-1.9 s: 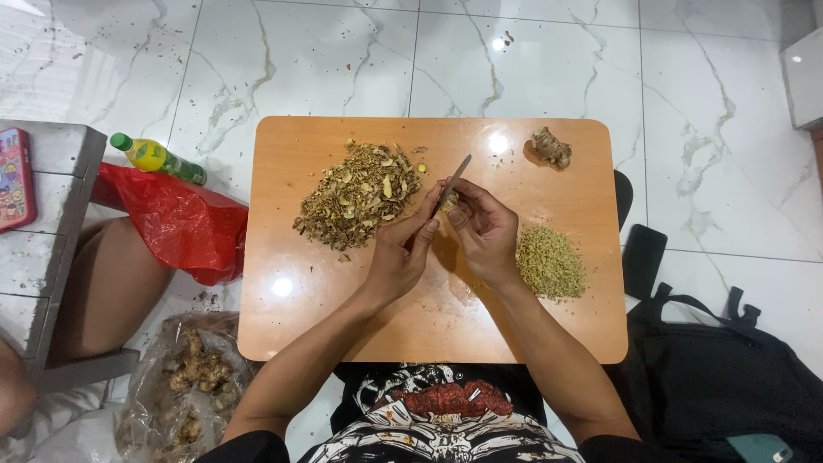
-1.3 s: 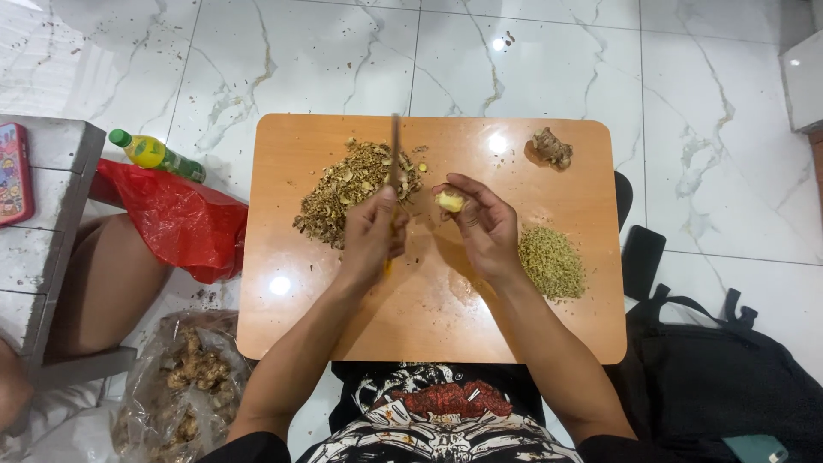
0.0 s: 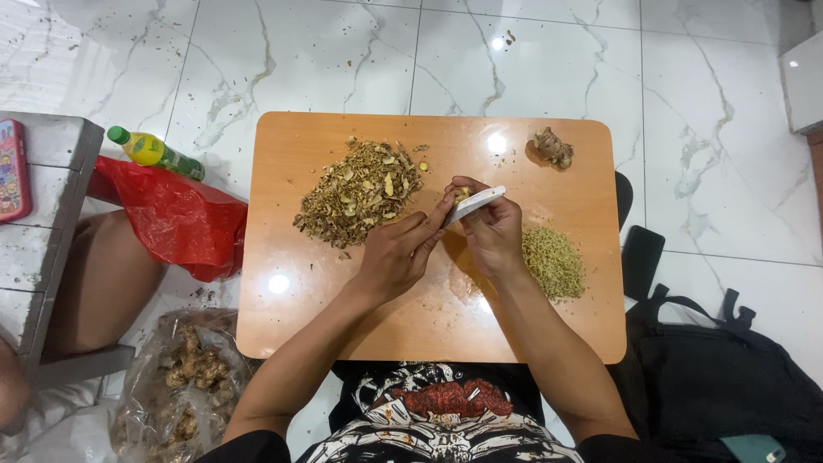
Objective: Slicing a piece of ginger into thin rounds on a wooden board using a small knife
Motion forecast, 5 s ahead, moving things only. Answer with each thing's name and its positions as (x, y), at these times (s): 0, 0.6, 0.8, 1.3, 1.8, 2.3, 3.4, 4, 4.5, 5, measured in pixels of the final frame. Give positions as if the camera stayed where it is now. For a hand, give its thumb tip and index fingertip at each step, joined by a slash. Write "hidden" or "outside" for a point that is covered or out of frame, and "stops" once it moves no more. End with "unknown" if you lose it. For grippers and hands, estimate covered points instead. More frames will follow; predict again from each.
small knife with yellow handle: (462, 210) (459, 208) (458, 210) (458, 206) (458, 202) (456, 198) (399, 165) (440, 202) (450, 207) (449, 204)
small partly peeled ginger piece: (462, 195) (460, 194) (460, 194) (459, 195) (453, 203) (450, 211) (463, 192) (455, 198) (446, 193) (447, 194)
left hand: (438, 231)/(454, 201) (438, 230)/(450, 198) (438, 231)/(449, 194) (440, 229)/(451, 196) (436, 230)/(445, 198) (435, 227)/(444, 194) (382, 204)/(390, 171) (433, 227)/(422, 184) (437, 228)/(439, 187) (432, 227)/(438, 188)
right hand: (471, 205)/(460, 181) (467, 206)/(456, 181) (469, 205)/(460, 180) (460, 208)/(455, 182) (461, 210)/(456, 179) (458, 215)/(453, 177) (478, 198)/(468, 159) (468, 199)/(455, 171) (462, 205)/(449, 177) (459, 204)/(446, 179)

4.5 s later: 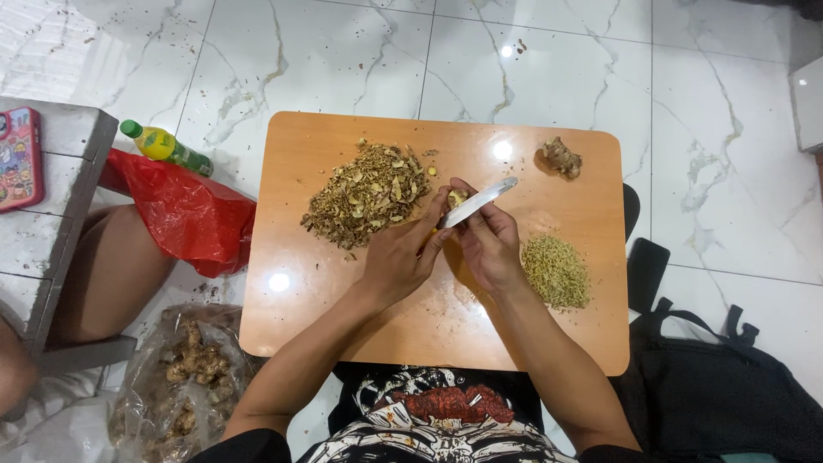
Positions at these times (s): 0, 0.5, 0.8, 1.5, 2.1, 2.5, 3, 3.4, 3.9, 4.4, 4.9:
small knife with yellow handle: (460, 212) (460, 210) (458, 205) (462, 201) (463, 193) (463, 198) (425, 174) (375, 171) (474, 228) (480, 239) (484, 250)
small partly peeled ginger piece: (457, 198) (457, 200) (460, 210) (462, 210) (464, 206) (464, 208) (463, 202) (477, 195) (472, 206) (478, 219) (482, 230)
left hand: (447, 233)/(450, 192) (442, 232)/(449, 193) (441, 230)/(451, 194) (440, 230)/(450, 199) (438, 226)/(453, 201) (441, 230)/(453, 198) (416, 206)/(421, 179) (376, 185)/(383, 167) (451, 244)/(467, 211) (455, 254)/(474, 223) (457, 262)/(478, 233)
right hand: (472, 210)/(459, 183) (469, 210)/(457, 184) (468, 211)/(455, 187) (473, 210)/(459, 186) (478, 207)/(463, 183) (476, 208)/(464, 182) (476, 208)/(464, 182) (491, 202)/(480, 172) (475, 218)/(475, 186) (473, 236)/(475, 198) (480, 244)/(475, 209)

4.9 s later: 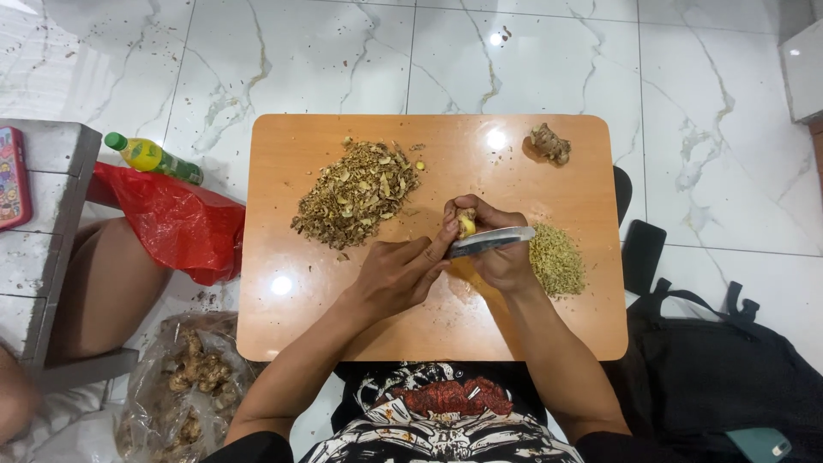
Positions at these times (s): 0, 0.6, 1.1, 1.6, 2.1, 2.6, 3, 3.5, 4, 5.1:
small knife with yellow handle: (468, 244) (477, 245) (481, 234) (483, 232) (475, 222) (393, 174) (381, 165) (423, 188) (463, 217) (463, 210)
small partly peeled ginger piece: (467, 224) (473, 227) (476, 223) (470, 239) (470, 242) (484, 209) (484, 207) (471, 202) (455, 209) (457, 206)
left hand: (442, 257)/(460, 227) (448, 260)/(466, 238) (451, 256)/(470, 230) (451, 260)/(465, 225) (447, 251)/(460, 220) (392, 199)/(386, 157) (382, 192)/(377, 175) (414, 212)/(394, 169) (443, 240)/(446, 194) (436, 236)/(450, 201)
right hand: (466, 238)/(459, 202) (481, 243)/(466, 210) (483, 239)/(469, 202) (482, 245)/(465, 211) (480, 244)/(461, 199) (500, 213)/(472, 178) (500, 213)/(474, 178) (487, 207)/(469, 175) (469, 214)/(457, 183) (471, 213)/(454, 193)

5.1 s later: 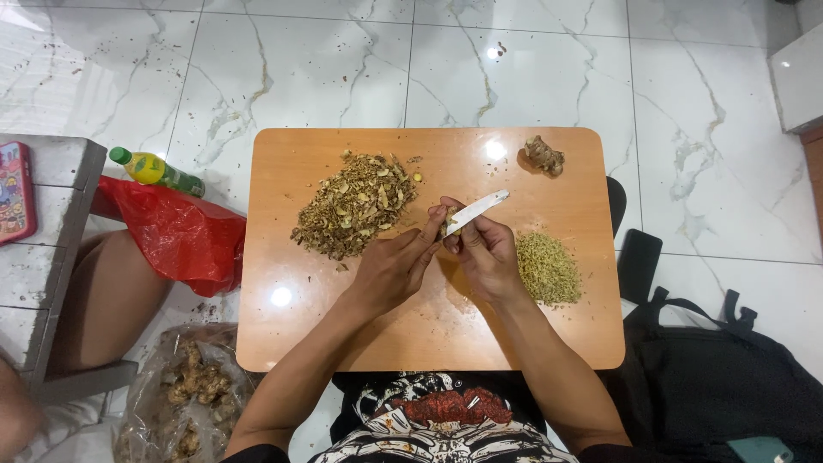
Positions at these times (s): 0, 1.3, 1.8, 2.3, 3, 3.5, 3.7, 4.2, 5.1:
small knife with yellow handle: (458, 220) (374, 165) (347, 158) (353, 166) (450, 217) (449, 212) (447, 200) (372, 181) (455, 224)
small partly peeled ginger piece: (453, 216) (470, 205) (469, 211) (469, 213) (448, 212) (448, 219) (447, 220) (458, 211) (456, 211)
left hand: (432, 246)/(446, 212) (372, 202)/(371, 166) (352, 191)/(345, 162) (354, 189)/(349, 172) (429, 243)/(439, 208) (432, 237)/(444, 203) (428, 240)/(438, 214) (367, 201)/(377, 177) (436, 248)/(447, 216)
right hand: (466, 223)/(449, 204) (474, 221)/(477, 181) (468, 228)/(472, 189) (466, 229)/(472, 189) (458, 226)/(457, 198) (450, 229)/(447, 206) (447, 231)/(449, 207) (456, 227)/(460, 200) (453, 228)/(462, 197)

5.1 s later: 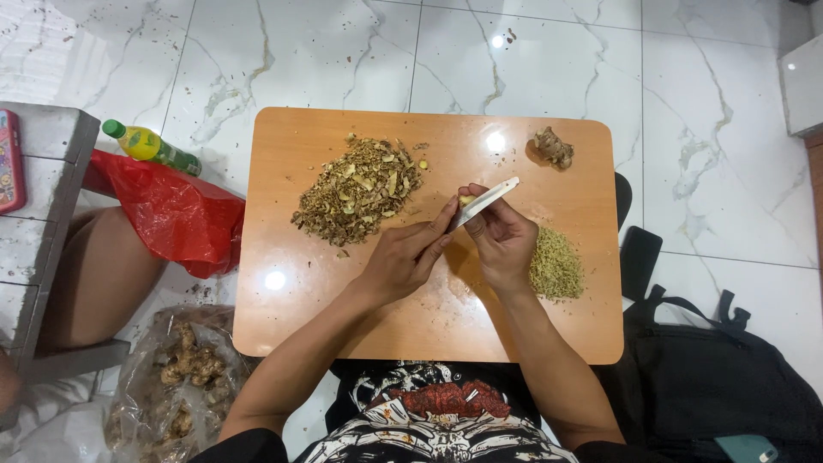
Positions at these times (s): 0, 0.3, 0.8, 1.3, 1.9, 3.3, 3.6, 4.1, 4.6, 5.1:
small knife with yellow handle: (467, 213) (468, 211) (447, 186) (380, 156) (466, 210) (387, 159) (462, 210) stops
small partly peeled ginger piece: (467, 201) (474, 210) (468, 205) (469, 207) (464, 201) (465, 203) (465, 203) (467, 204) (464, 217) (469, 208)
left hand: (445, 238)/(459, 205) (446, 239)/(460, 207) (433, 225)/(445, 194) (378, 184)/(379, 158) (438, 231)/(456, 199) (386, 187)/(369, 155) (439, 232)/(455, 200) stops
right hand: (464, 217)/(474, 187) (461, 218)/(471, 193) (461, 218)/(473, 194) (480, 211)/(483, 179) (471, 211)/(475, 192) (485, 203)/(467, 193) (481, 203)/(465, 192) (482, 204)/(465, 195) (479, 210)/(468, 201) (486, 206)/(471, 197)

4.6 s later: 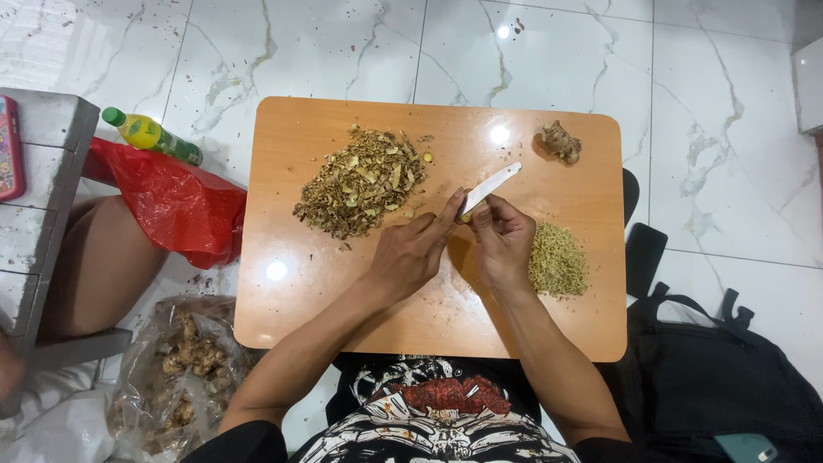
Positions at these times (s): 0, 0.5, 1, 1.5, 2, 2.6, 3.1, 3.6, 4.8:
small knife with yellow handle: (472, 199) (472, 206) (477, 197) (384, 148) (461, 194) (470, 194) (469, 195) (468, 192) (469, 171)
small partly peeled ginger piece: (469, 212) (474, 203) (471, 212) (483, 199) (477, 197) (473, 204) (473, 205) (469, 207) (471, 196)
left hand: (445, 230)/(461, 196) (447, 231)/(465, 195) (449, 231)/(466, 195) (382, 180)/(375, 143) (432, 222)/(449, 189) (441, 226)/(460, 195) (444, 226)/(461, 192) (445, 225)/(459, 189) (442, 213)/(456, 184)
right hand: (484, 205)/(473, 196) (492, 201)/(476, 192) (483, 206)/(476, 193) (501, 195)/(491, 180) (491, 202)/(476, 181) (480, 206)/(470, 184) (479, 207)/(474, 182) (469, 213)/(471, 184) (472, 215)/(479, 178)

